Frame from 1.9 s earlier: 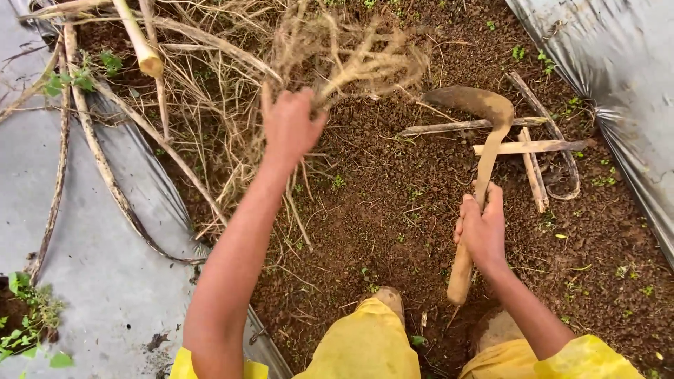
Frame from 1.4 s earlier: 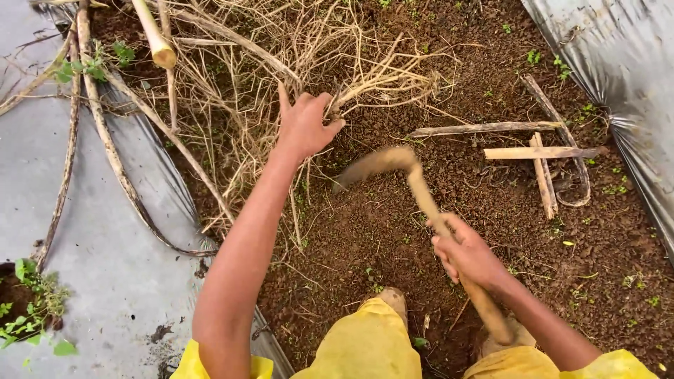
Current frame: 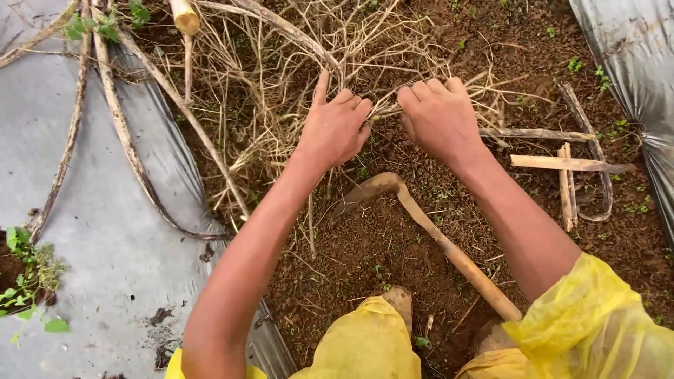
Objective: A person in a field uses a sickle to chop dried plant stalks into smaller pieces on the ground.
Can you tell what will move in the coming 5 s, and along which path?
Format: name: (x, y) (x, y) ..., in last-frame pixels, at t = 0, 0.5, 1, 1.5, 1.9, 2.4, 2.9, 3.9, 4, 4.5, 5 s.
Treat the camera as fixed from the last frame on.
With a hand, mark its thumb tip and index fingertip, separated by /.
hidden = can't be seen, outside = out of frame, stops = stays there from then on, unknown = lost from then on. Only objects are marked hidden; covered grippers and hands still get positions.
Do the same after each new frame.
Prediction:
small bunch of dry twigs: (432, 102) (429, 109) (386, 103) (404, 104) (422, 102) (578, 111) (561, 120) stops
large bunch of branching dry twigs: (342, 68) (347, 67) (341, 81) (348, 81) (334, 77) (333, 69) (336, 91) (342, 106) (345, 107) (354, 112) (348, 110)
left hand: (371, 127)/(364, 118) (366, 116)/(363, 118) (355, 93)/(355, 75) (372, 111)/(373, 111) (358, 99)/(360, 105) (387, 109)/(352, 54) (359, 140)/(313, 90) (343, 72)/(315, 58) (338, 65)/(307, 58) (333, 57)/(307, 65) (332, 49)/(303, 48)
right hand: (398, 109)/(410, 105) (390, 107)/(393, 107) (370, 99)/(368, 119) (393, 102)/(386, 122) (406, 105)/(408, 123) (526, 129)/(563, 66) (401, 115)/(423, 101) (332, 122)/(386, 90) (316, 138)/(362, 106) (332, 156)/(369, 128) (334, 145)/(334, 151)

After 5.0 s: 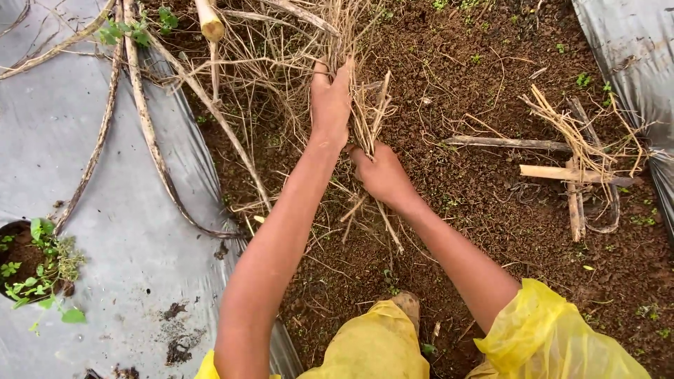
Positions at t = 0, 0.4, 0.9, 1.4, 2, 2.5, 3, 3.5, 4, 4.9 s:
large bunch of branching dry twigs: (364, 118) (378, 108) (400, 116) (416, 120) (424, 113) (479, 116) (579, 143) (592, 131) (578, 132) (578, 132)
thick dry stalk: (298, 13) (318, 22) (323, 34) (320, 40) (306, 32) (307, 36) (380, 69) (460, 106) (450, 73) (437, 121)
left hand: (354, 60)/(325, 58) (376, 96)/(379, 79) (362, 122)/(381, 97) (368, 143)/(387, 124) (384, 86)/(385, 72) (408, 85)/(402, 54) (453, 95)/(456, 91) (453, 118)/(459, 114) (450, 27)/(448, 20) (427, 114)/(430, 119)
right hand: (351, 150)/(350, 156) (353, 176)/(365, 179) (385, 176)/(393, 157) (400, 165)/(385, 95) (413, 125)/(393, 116) (454, 126)/(451, 107) (569, 147)/(600, 117) (567, 143)/(628, 92) (493, 129)/(494, 106) (455, 118)/(437, 119)

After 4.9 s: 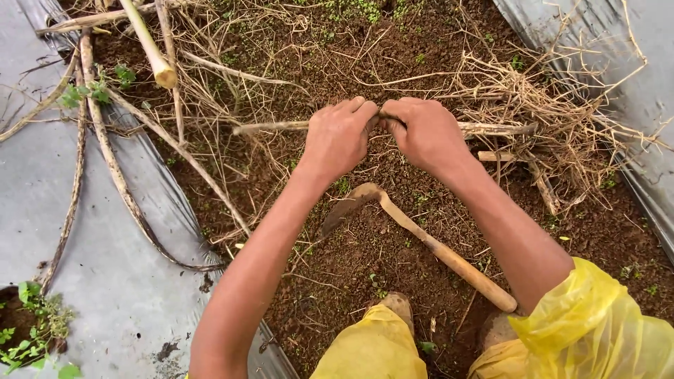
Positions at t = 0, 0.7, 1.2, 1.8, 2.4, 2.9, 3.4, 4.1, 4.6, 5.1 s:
sickle with wooden handle: (413, 228) (413, 228) (413, 228) (413, 228) (414, 226) (424, 193) (436, 166) (401, 216) stops
thick dry stalk: (381, 124) (360, 126) (382, 110) (514, 92) (518, 115) stops
bundle of thin dry twigs: (232, 132) (232, 132) (232, 132) (232, 132) (232, 132) (210, 125) (252, 145) (312, 148) (317, 154) (312, 141)
left hand: (368, 120)/(373, 123) (337, 80)/(351, 79) (356, 78)/(368, 70) (344, 122)/(343, 115) (254, 151)/(224, 120) (252, 144)/(230, 118) (305, 155)/(287, 139) (329, 177)/(333, 191) (332, 175)/(329, 174) (306, 164)/(299, 176)
right hand: (393, 119)/(378, 123) (363, 115)/(354, 114) (378, 121)/(378, 123) (484, 125)/(492, 99) (426, 253)/(429, 237) (425, 218)/(422, 213) (429, 195)/(428, 182) (382, 183)/(379, 137) (337, 158)/(311, 103) (335, 144)/(346, 116)

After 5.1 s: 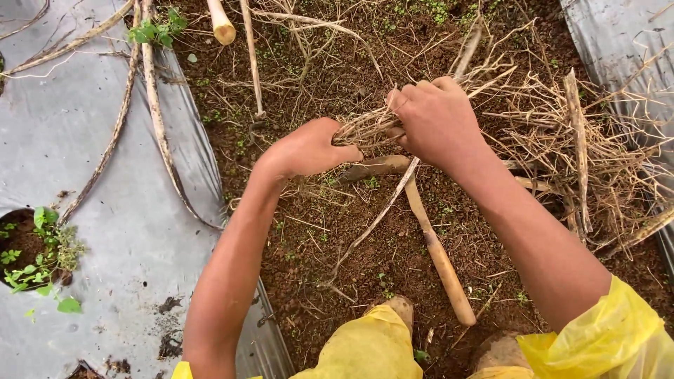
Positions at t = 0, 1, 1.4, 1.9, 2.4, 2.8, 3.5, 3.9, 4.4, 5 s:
sickle with wooden handle: (424, 222) (424, 222) (424, 222) (424, 222) (424, 222) (424, 222) (424, 222) (424, 222) (427, 223) (470, 185)
bundle of thin dry twigs: (374, 128) (394, 105) (403, 98) (345, 87) (355, 105) (450, 82) (606, 106) (581, 107) stops
long thin pale stalk: (409, 174) (409, 174) (409, 174) (409, 174) (409, 174) (409, 174) (402, 146) (391, 125) (346, 115) (325, 112)
left hand: (357, 150)/(345, 161) (391, 122)/(399, 127) (421, 135)/(404, 91) (370, 96)/(356, 63) (362, 100)/(356, 79) (387, 93)/(387, 84) (405, 150)/(412, 147) (403, 123)/(396, 119) (362, 115)/(363, 106) (345, 103)/(345, 103)
right hand: (383, 137)/(402, 111) (408, 117)/(394, 113) (427, 63)/(412, 56) (420, 78)/(416, 58) (365, 159)/(373, 111) (449, 153)/(457, 134) (634, 139)/outside (457, 141)/(450, 116) (428, 244)/(446, 233) (464, 213)/(462, 208)

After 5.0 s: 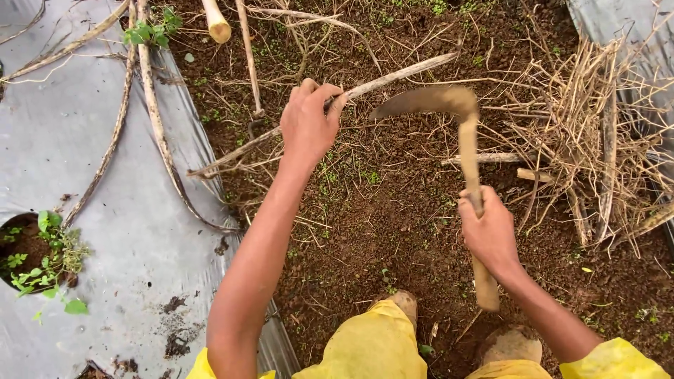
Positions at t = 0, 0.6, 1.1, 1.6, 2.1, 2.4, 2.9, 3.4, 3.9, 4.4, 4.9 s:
sickle with wooden handle: (471, 179) (408, 178) (410, 181) (434, 175) (459, 173) (433, 182) (427, 182) (420, 183) (422, 191) (404, 223) (403, 224)
long thin pale stalk: (321, 108) (314, 113) (311, 126) (310, 137) (326, 130) (326, 139) (336, 117) (328, 121) (314, 126) (326, 115) (350, 118)
left hand: (341, 99)/(341, 99) (333, 100)/(331, 104) (332, 105)/(334, 112) (344, 100)/(348, 102) (343, 125)/(328, 110) (330, 141)/(326, 138) (348, 113)/(352, 106) (336, 115)/(338, 117) (335, 106)/(338, 110) (351, 86)/(348, 82) (364, 108)/(380, 82)
right hand: (465, 207)/(462, 202) (395, 202)/(400, 195) (402, 203)/(400, 201) (417, 199)/(417, 195) (442, 196)/(443, 192) (419, 207)/(418, 202) (411, 211)/(414, 204) (405, 211)/(408, 204) (409, 217)/(407, 213) (409, 245)/(407, 241) (407, 254)/(417, 243)

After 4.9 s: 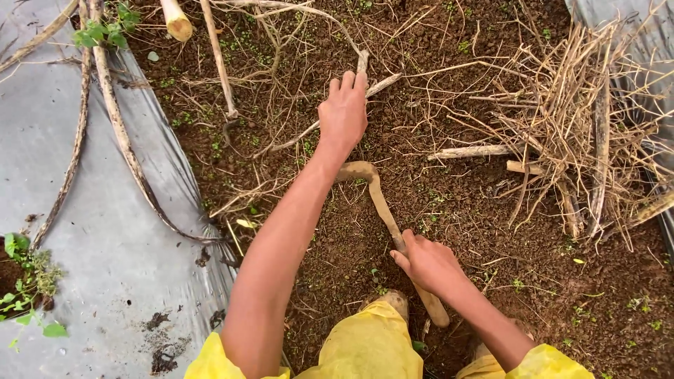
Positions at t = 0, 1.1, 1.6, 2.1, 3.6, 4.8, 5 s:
sickle with wooden handle: (391, 224) (392, 223) (393, 226) (462, 179) (436, 156) (492, 164) (497, 166)
long thin pale stalk: (332, 114) (630, 132) (630, 109) stops
short pale stick: hidden hidden hidden hidden (463, 153) (441, 147) (435, 156)
left hand: (344, 105)/(360, 76) outside (343, 127)/(325, 107) (379, 162)/(371, 136) (370, 189)/(340, 161) (427, 127)/(415, 93) (392, 111)/(353, 88)
right hand: (395, 256)/(406, 243) (398, 256)/(406, 248) (397, 257)/(407, 252) (446, 213)/(455, 195) (431, 181)/(436, 171) (472, 201)/(478, 188) (475, 201)/(483, 199)

